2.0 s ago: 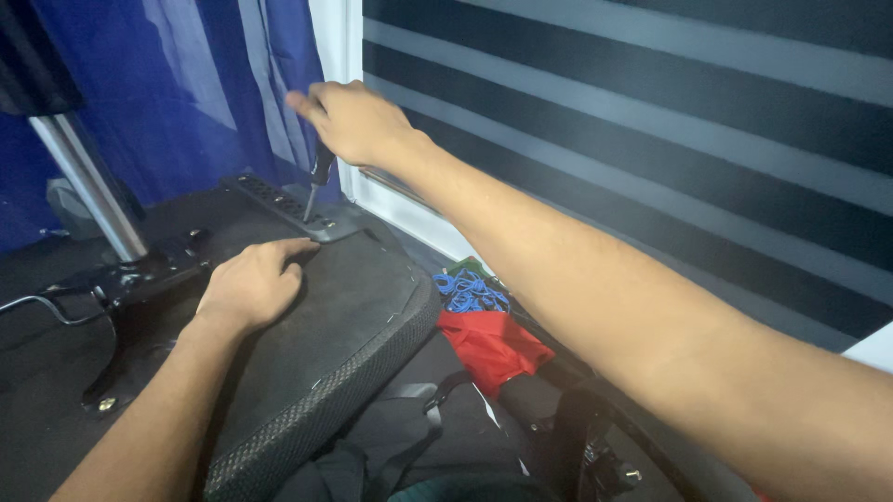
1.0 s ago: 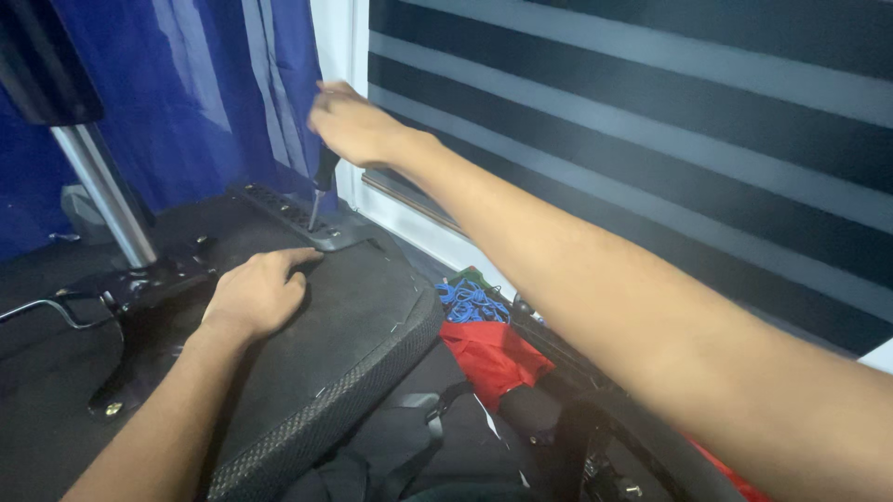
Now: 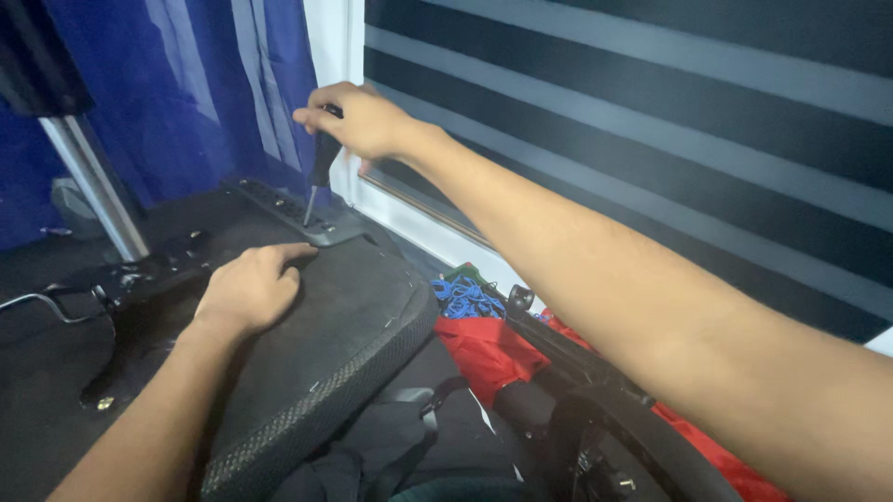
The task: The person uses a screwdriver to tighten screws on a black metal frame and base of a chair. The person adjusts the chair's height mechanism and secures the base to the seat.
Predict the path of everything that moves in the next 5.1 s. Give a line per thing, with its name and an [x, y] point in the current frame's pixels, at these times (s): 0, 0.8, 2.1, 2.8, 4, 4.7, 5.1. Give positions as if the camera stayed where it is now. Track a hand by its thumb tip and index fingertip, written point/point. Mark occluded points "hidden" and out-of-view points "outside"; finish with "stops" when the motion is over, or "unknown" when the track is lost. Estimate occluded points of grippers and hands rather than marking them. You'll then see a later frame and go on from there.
black-handled screwdriver: [321, 167] [338, 176] [341, 176] [332, 175] [332, 173] [321, 170] [323, 171]
left hand: [290, 274]/[307, 251] [286, 269]/[295, 244] [255, 265]/[247, 267] [273, 269]/[276, 263] stops
right hand: [296, 105]/[312, 127] [334, 139]/[329, 133] [342, 120]/[359, 142] [325, 119]/[325, 128] [320, 121]/[334, 131] [310, 121]/[315, 122] [322, 125]/[320, 121]

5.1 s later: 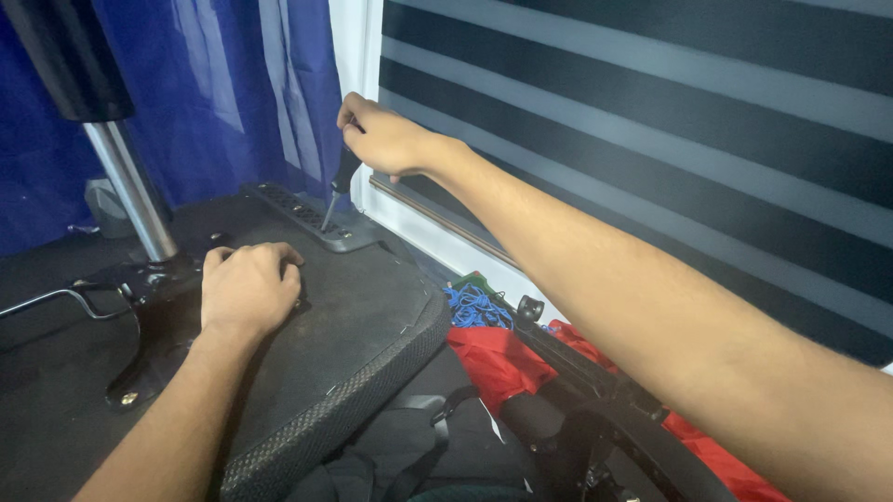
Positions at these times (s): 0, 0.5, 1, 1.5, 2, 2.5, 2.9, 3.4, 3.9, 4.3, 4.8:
right hand: [343, 131]/[341, 127] [341, 137]/[337, 128] [328, 127]/[316, 123] [335, 118]/[356, 129] [336, 126]/[326, 132] [329, 115]/[332, 129] [342, 145]/[329, 127] [328, 137]/[332, 129] [338, 138]/[316, 128] stops

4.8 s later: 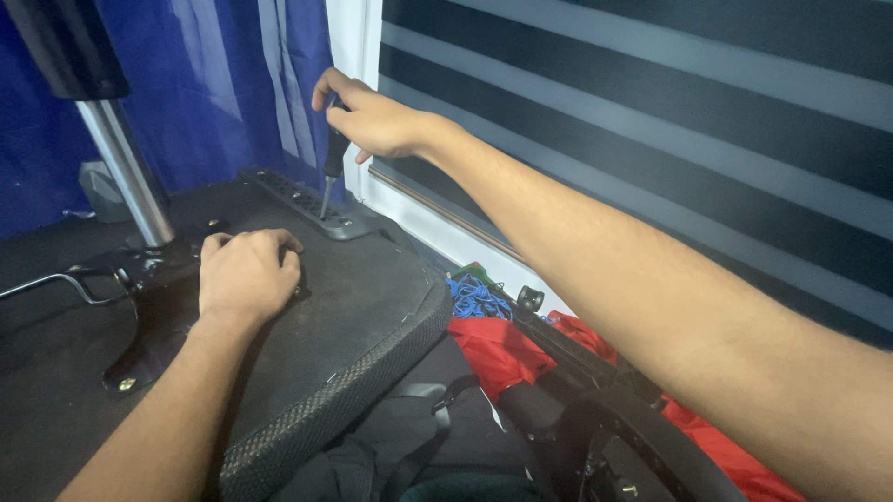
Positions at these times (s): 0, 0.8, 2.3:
right hand: [336, 119]/[319, 106] [329, 111]/[333, 108] [321, 92]/[326, 107]

